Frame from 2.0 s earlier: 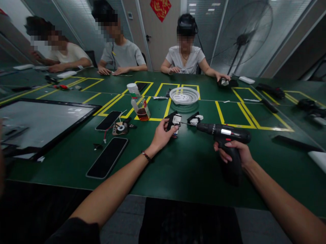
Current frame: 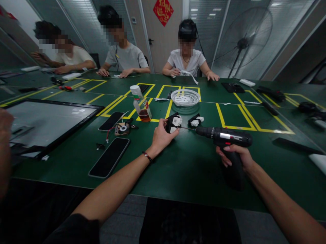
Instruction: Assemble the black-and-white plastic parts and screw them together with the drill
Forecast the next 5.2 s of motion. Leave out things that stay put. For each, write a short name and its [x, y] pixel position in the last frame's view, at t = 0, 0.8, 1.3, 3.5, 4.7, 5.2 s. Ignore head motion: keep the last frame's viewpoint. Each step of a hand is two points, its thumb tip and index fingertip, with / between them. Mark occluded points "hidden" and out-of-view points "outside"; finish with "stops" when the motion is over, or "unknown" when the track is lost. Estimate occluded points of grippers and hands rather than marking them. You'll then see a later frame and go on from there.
black cordless drill: [230, 142] [230, 142] [230, 143] hidden [253, 146] [253, 146]
black-and-white plastic part: [174, 123] [173, 123] [175, 124] [180, 134] [184, 131] [180, 128]
left hand: [179, 130]/[170, 122] [177, 127]/[170, 122] [180, 130]/[172, 122] [180, 144]/[179, 125] [188, 140]/[182, 125] [183, 137]/[177, 122]

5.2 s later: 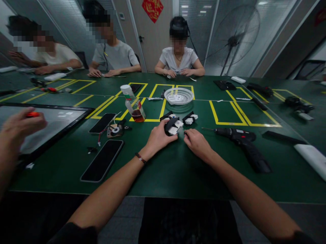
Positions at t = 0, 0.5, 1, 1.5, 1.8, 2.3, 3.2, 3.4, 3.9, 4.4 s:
black-and-white plastic part: [174, 127] [175, 127] [175, 126] [175, 125] [181, 127] [182, 129] [180, 130] [180, 130] [180, 131] [178, 129]
left hand: [178, 135]/[171, 121] [178, 134]/[172, 123] [177, 131]/[172, 124] [173, 126]/[175, 127] [181, 132]/[180, 127] [184, 137]/[179, 127] [183, 139]/[179, 126] [183, 139]/[179, 125] [181, 136]/[179, 128] [180, 134]/[176, 128]
right hand: [186, 136]/[184, 137] [190, 136]/[185, 133] [190, 137]/[185, 133] [187, 136]/[185, 135] [187, 130]/[188, 129] [188, 131]/[191, 130] [186, 134]/[189, 133] [185, 135]/[188, 134] [185, 137]/[186, 135] [185, 137]/[185, 136]

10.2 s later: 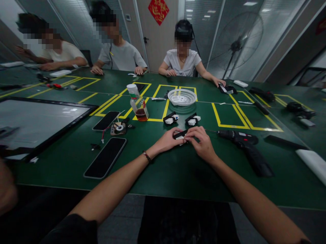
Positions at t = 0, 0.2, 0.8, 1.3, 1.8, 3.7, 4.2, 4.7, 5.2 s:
black-and-white plastic part: [181, 136] [181, 136] [185, 136] [185, 136] [185, 136] [188, 123] [213, 117] [214, 122] [214, 122]
left hand: [186, 141]/[183, 132] [186, 141]/[184, 132] [186, 140]/[184, 133] [188, 142]/[184, 132] [187, 143]/[184, 131] [197, 124]/[196, 127] [225, 120]/[212, 121] unknown
right hand: [189, 137]/[186, 138] [188, 137]/[185, 138] [187, 138]/[188, 135] [188, 139]/[190, 133] [188, 139]/[189, 136] [191, 137]/[190, 134] [192, 141]/[190, 137] stops

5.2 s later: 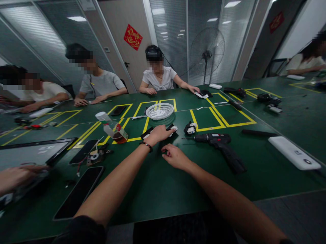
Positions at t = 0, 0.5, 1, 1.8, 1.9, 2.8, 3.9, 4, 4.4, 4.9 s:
black cordless drill: [220, 142] [232, 141] [244, 140] [206, 140] stops
black-and-white plastic part: [171, 133] [166, 137] [158, 142] stops
left hand: [175, 129]/[167, 132] [161, 138]/[162, 141] [146, 142]/[152, 143] [149, 143]/[152, 141] [149, 143]/[151, 141] [151, 144]/[152, 141] [152, 146]/[150, 142] [152, 145]/[151, 143] [151, 145]/[151, 144] [152, 147]/[147, 143]

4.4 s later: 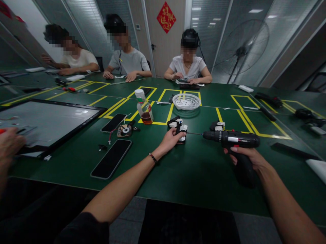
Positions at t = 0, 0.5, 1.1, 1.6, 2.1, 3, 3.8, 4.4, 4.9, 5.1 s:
left hand: [187, 133]/[183, 131] [186, 135]/[180, 129] [186, 134]/[182, 131] [186, 134]/[183, 131] [186, 134]/[182, 131] [187, 135]/[179, 128] stops

